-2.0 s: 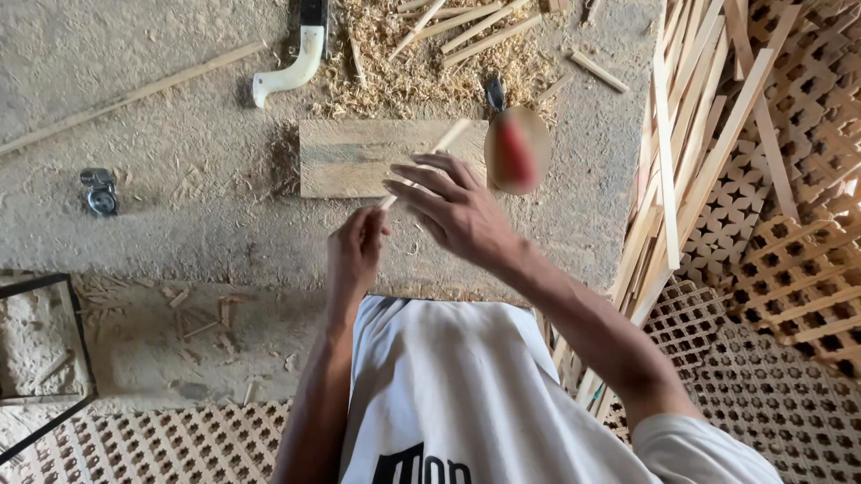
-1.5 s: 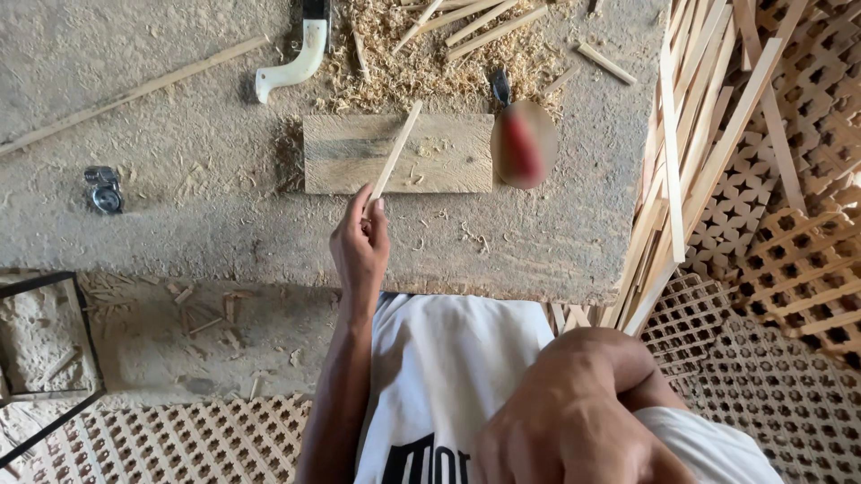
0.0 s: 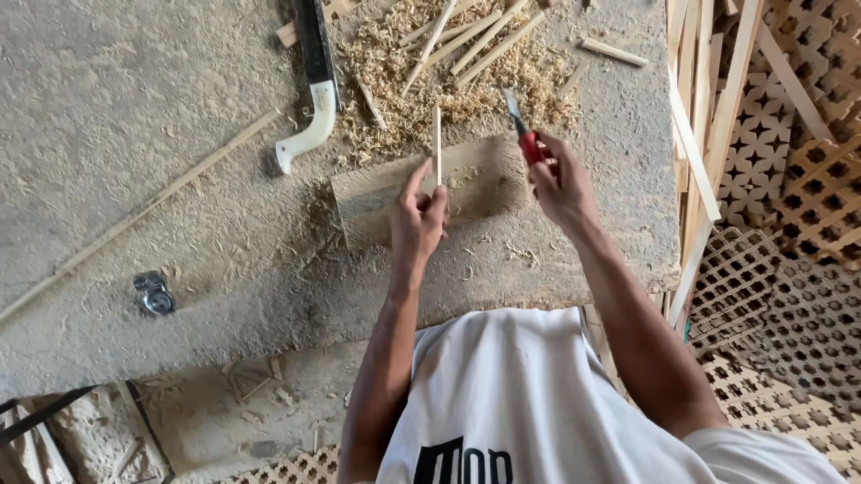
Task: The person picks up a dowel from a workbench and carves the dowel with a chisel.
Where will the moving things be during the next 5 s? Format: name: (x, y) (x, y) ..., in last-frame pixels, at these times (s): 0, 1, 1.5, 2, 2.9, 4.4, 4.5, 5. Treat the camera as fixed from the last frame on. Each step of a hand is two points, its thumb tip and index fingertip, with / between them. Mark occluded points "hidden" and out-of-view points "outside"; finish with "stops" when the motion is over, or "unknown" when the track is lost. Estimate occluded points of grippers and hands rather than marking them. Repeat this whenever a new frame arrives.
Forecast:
thin wooden dowel: (437, 159) (437, 153) (435, 154) (439, 155) (441, 153) (433, 159) (434, 159) (454, 182)
red-handled chisel: (526, 138) (460, 168) (452, 160) (451, 155) (456, 153) (499, 197) (506, 202) (502, 209)
left hand: (440, 190)/(428, 170) (442, 175)/(434, 154) (435, 172)/(428, 151) (437, 169)/(430, 148) (437, 172)/(430, 152) (436, 192)/(430, 182) (426, 194)/(435, 194) (461, 206)/(465, 204)
right hand: (529, 167)/(530, 136) (470, 190)/(460, 164) (460, 181)/(449, 157) (454, 179)/(446, 153) (463, 171)/(450, 149) (505, 220)/(505, 186) (510, 232)/(513, 192) (514, 235)/(508, 196)

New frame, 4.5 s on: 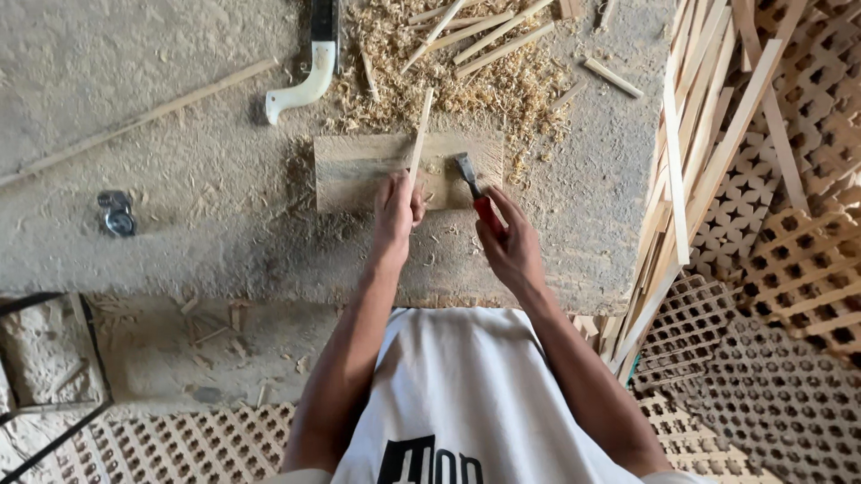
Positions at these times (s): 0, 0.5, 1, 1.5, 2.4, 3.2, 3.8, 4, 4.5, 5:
thin wooden dowel: (420, 141) (434, 168) (447, 168) (442, 152) (436, 147) (436, 151) (442, 156) (458, 160) (454, 163) (454, 168)
red-handled chisel: (479, 198) (477, 206) (472, 189) (469, 179) (462, 168) (459, 170) (459, 163) (472, 158) (468, 169) (470, 172)
left hand: (405, 173)/(414, 176) (437, 192)/(441, 192) (445, 181)/(460, 193) (444, 172)/(458, 186) (437, 165)/(453, 182) (442, 162)/(457, 184) (450, 161)/(461, 194) (461, 172)/(472, 209) (471, 165)/(474, 206) (472, 168)/(473, 204)
right hand: (475, 226)/(486, 189) (478, 230)/(482, 192) (477, 209)/(475, 177) (474, 200)/(469, 167) (454, 192)/(454, 157) (461, 188)/(456, 155) (463, 188)/(459, 154) (470, 184)/(468, 148) (474, 197)/(468, 164) (475, 200)/(468, 167)

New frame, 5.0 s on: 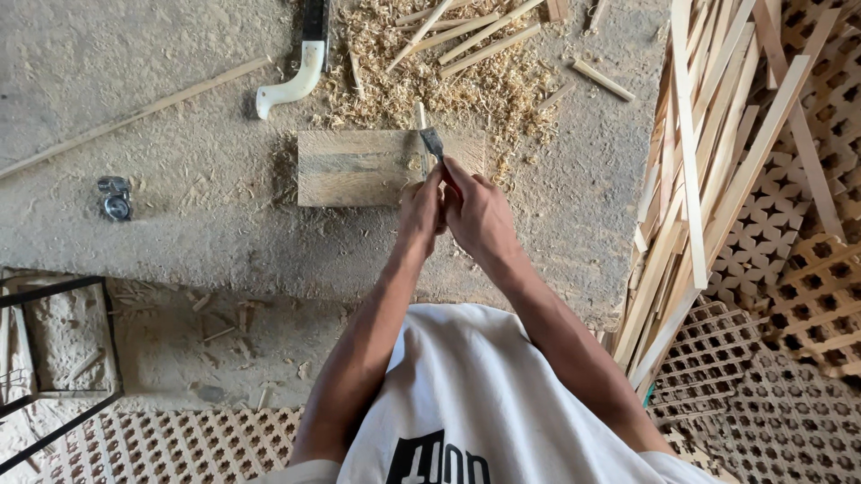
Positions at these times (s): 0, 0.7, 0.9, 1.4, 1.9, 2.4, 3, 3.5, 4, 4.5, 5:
left hand: (444, 160)/(445, 196) (441, 167)/(452, 204) (440, 166)/(450, 206) (446, 169)/(454, 204) (440, 170)/(444, 201) (437, 167)/(440, 200) (433, 172)/(426, 208) (430, 174)/(421, 207) (433, 168)/(426, 204) (436, 169)/(427, 204) (438, 175)/(433, 214)
right hand: (447, 192)/(442, 159) (450, 183)/(445, 150) (449, 181)/(444, 150) (453, 195)/(446, 161) (448, 193)/(442, 162) (440, 193)/(438, 161) (433, 189)/(434, 155) (429, 190)/(430, 157) (434, 186)/(436, 153) (437, 187)/(437, 156) (440, 191)/(439, 156)

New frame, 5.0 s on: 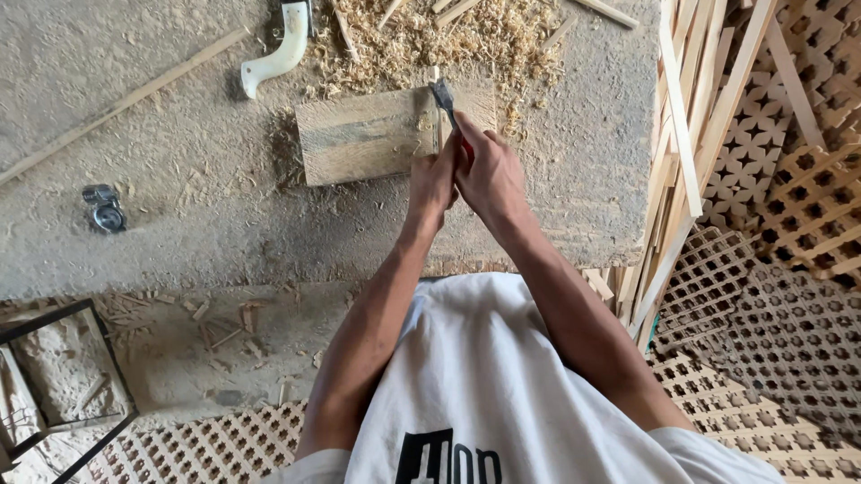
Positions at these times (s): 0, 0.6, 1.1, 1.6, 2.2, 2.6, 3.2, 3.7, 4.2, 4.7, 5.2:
red-handled chisel: (455, 125) (460, 120) (462, 143) (462, 145) (455, 122) (451, 112) (457, 117) (456, 125) (452, 110) (457, 126) (475, 133)
left hand: (458, 133)/(457, 176) (446, 147)/(460, 190) (439, 147)/(456, 182) (443, 149)/(462, 187) (441, 136)/(463, 173) (435, 137)/(454, 173) (460, 133)/(460, 178) (451, 141)/(456, 179) (442, 136)/(459, 173) (447, 143)/(462, 178) (440, 155)/(455, 181)
right hand: (458, 151)/(453, 114) (462, 145)/(461, 107) (468, 164)/(464, 132) (468, 164)/(465, 132) (463, 144)/(458, 114) (465, 142)/(458, 110) (464, 148)/(460, 114) (461, 140)/(460, 112) (462, 133)/(461, 105) (464, 134)/(461, 110) (473, 149)/(474, 112)

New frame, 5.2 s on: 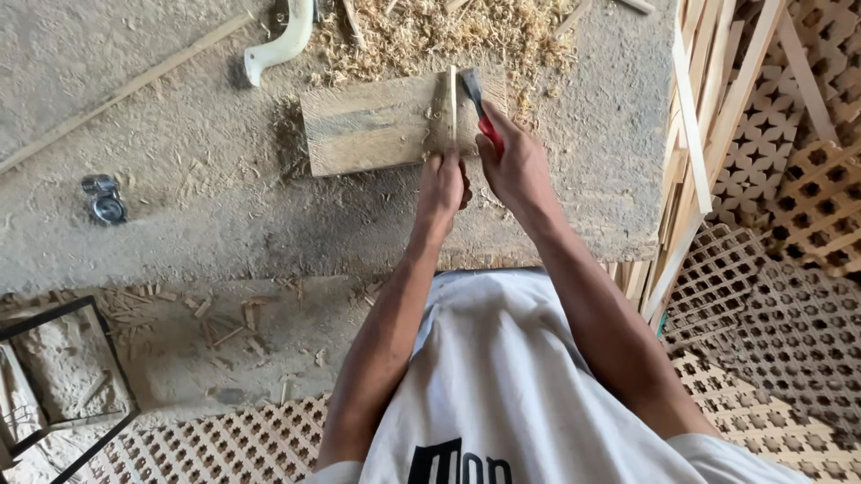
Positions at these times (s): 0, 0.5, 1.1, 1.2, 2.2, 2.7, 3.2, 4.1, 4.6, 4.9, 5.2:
thin wooden dowel: (453, 121) (437, 97) (439, 91) (439, 84) (439, 73) (441, 77) (435, 74) (439, 67) stops
red-handled chisel: (484, 121) (488, 138) (477, 100) (473, 88) (460, 68) (456, 54) (461, 66) (459, 56) (463, 67) stops
left hand: (448, 145)/(463, 172) (435, 108)/(427, 85) (435, 100)/(429, 76) (437, 92)/(432, 67) (439, 84)/(436, 58) (436, 84)/(433, 58) (429, 86)/(425, 61) (443, 74)/(436, 52) (439, 75)/(435, 54) stops
right hand: (483, 137)/(484, 99) (501, 174)/(501, 126) (483, 135)/(483, 96) (479, 114)/(475, 86) (451, 104)/(456, 76) (459, 86)/(451, 57) (469, 91)/(459, 72) (466, 92)/(457, 66) (473, 95)/(461, 77) stops

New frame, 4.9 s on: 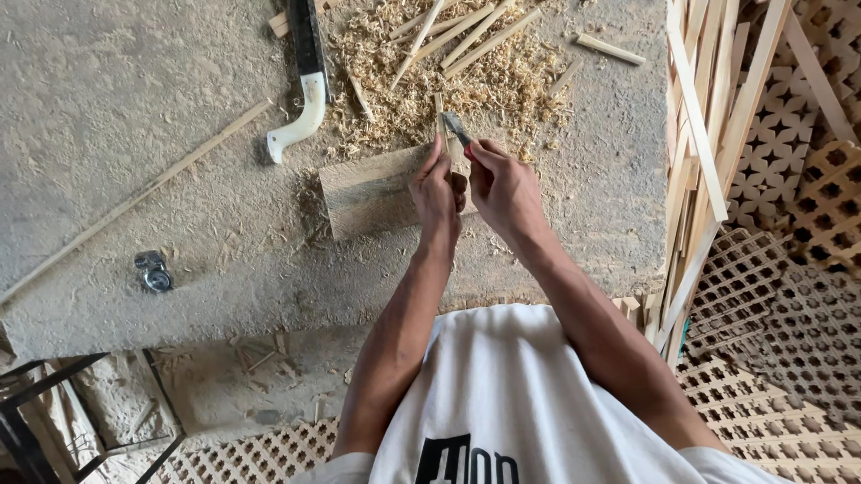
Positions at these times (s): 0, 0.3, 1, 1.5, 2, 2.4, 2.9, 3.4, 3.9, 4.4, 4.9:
right hand: (478, 172)/(467, 154) (479, 175)/(468, 156) (474, 168)/(463, 151) (481, 166)/(469, 152) (478, 168)/(465, 154) (468, 169)/(457, 150) (463, 167)/(452, 148) (463, 163)/(449, 142) (469, 172)/(454, 150) (467, 175)/(453, 150) (461, 169)/(449, 146)

